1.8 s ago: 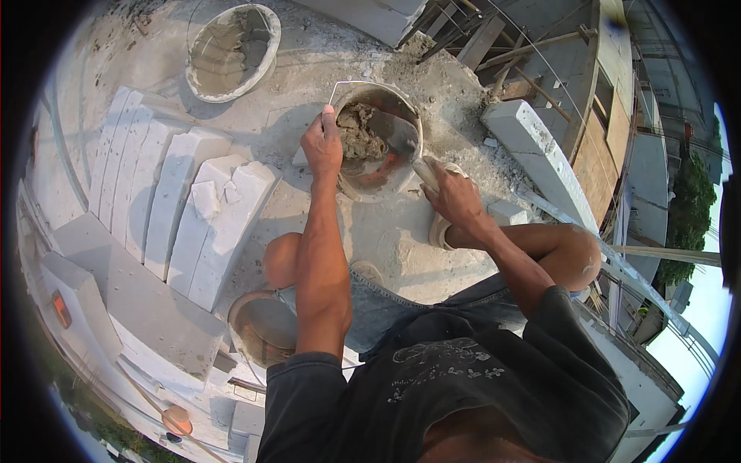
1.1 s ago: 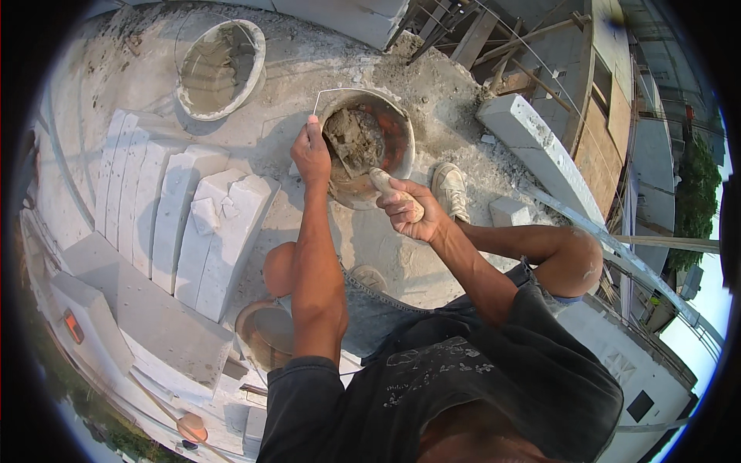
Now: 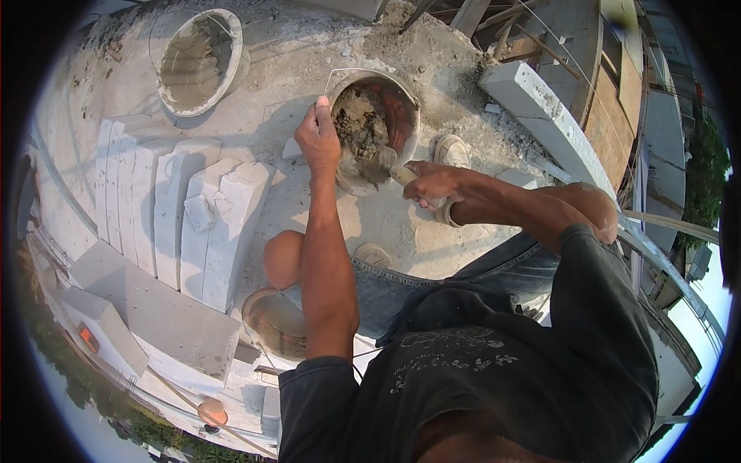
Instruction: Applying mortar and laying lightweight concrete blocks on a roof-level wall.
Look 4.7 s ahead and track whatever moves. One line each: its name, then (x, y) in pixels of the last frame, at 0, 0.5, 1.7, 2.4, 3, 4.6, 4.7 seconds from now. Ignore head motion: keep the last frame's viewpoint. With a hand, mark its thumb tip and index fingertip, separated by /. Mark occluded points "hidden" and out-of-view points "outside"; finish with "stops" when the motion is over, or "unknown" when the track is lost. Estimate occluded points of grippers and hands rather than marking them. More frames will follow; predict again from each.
mortar bucket with wire handle: (372, 132) (353, 128) (351, 131) (371, 129) (380, 129) (331, 115) (332, 115)
wooden-handled trowel: (389, 166) (375, 155) (382, 157) (383, 95) (401, 107) (340, 132) (342, 132)
left hand: (316, 101)/(322, 110) (288, 108)/(303, 119) (295, 107)/(305, 116) (319, 98)/(325, 105) (335, 98)/(339, 104) (274, 100)/(277, 114) (274, 100)/(277, 113)
right hand: (408, 194)/(403, 186) (393, 171)/(388, 171) (402, 173)/(400, 179) (411, 130)/(402, 112) (412, 145)/(410, 125) (350, 149)/(353, 148) (350, 150)/(353, 149)

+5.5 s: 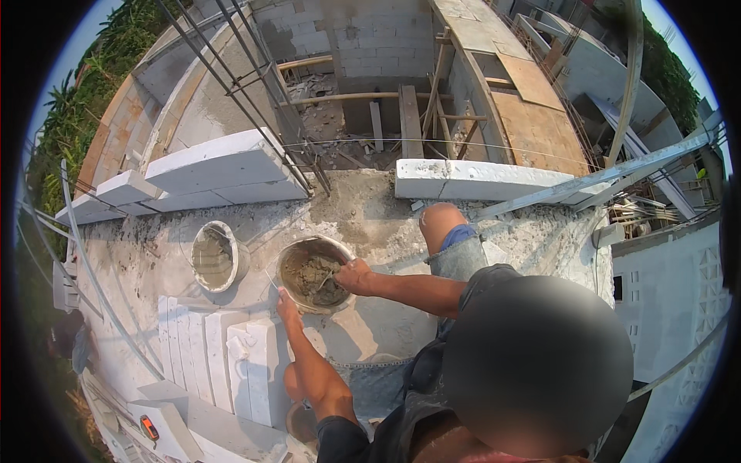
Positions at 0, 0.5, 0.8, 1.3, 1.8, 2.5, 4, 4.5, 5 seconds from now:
mortar bucket with wire handle: (316, 274) (330, 306) stops
wooden-handled trowel: (328, 279) (337, 276) (337, 301) (341, 299) (344, 305) (343, 307) (346, 311) (347, 305) (346, 305)
left hand: (280, 287)/(291, 288) (289, 297)/(293, 300) (292, 294)/(297, 298) (288, 295)/(295, 303) (287, 294)/(293, 302) stops
right hand: (346, 285)/(346, 285) (364, 272)/(346, 271) (358, 306)/(350, 304) (365, 297)/(361, 295) (366, 306)/(362, 305) stops

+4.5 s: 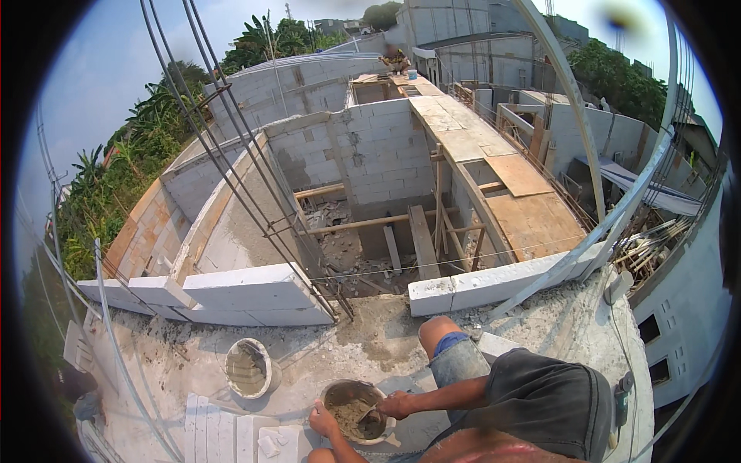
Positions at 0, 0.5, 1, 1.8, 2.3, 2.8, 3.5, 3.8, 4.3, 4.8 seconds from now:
wooden-handled trowel: (374, 410) (373, 410) (376, 412) (365, 390) (373, 431) (379, 420) (371, 396) (374, 425) (387, 430) (376, 424)
right hand: (395, 411)/(386, 410) (395, 411)/(387, 409) (404, 412)/(392, 411) (385, 397)/(381, 394) (377, 424)/(384, 433) (396, 423)/(389, 421) (394, 405)/(393, 404) (395, 426)/(393, 424) (390, 435)/(393, 435) (401, 425)/(387, 422)

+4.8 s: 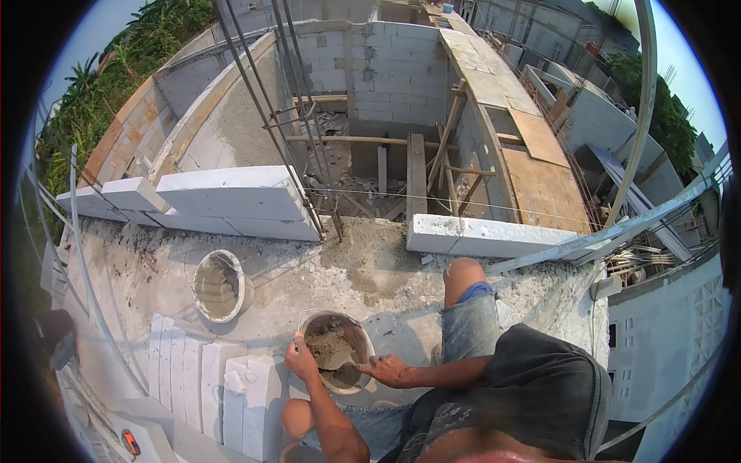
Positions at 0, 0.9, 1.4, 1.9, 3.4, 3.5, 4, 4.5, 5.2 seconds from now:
wooden-handled trowel: (348, 363) (351, 335) (351, 361) (359, 357) (361, 369) (359, 362) (377, 345) (394, 245) (381, 259)
right hand: (375, 369)/(360, 363) (369, 349)/(363, 340) (354, 357)/(355, 368) (383, 363)/(369, 357) (366, 374)/(365, 370) (370, 369)/(369, 365) (394, 344)/(392, 340) (398, 252)/(399, 250) (399, 279)/(393, 263)

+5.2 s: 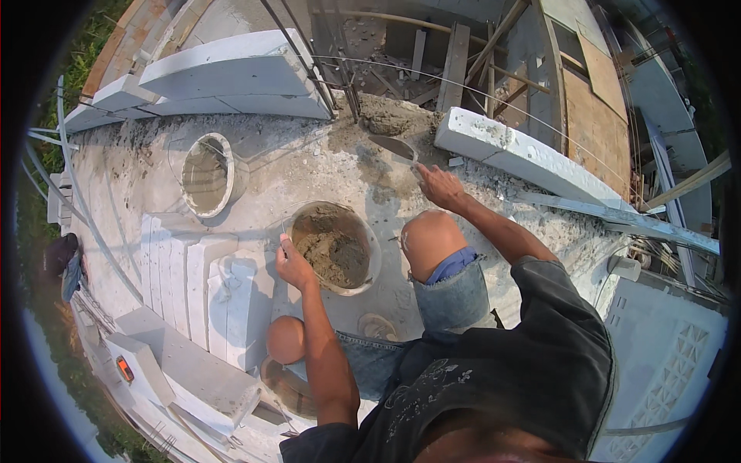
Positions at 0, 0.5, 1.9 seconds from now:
wooden-handled trowel: (406, 155) (415, 153) (371, 140)
left hand: (282, 236)/(293, 242) (278, 244)/(291, 251) (276, 252)/(289, 260)
right hand: (423, 182)/(419, 162) (420, 190)/(428, 168) (374, 147)/(374, 148)

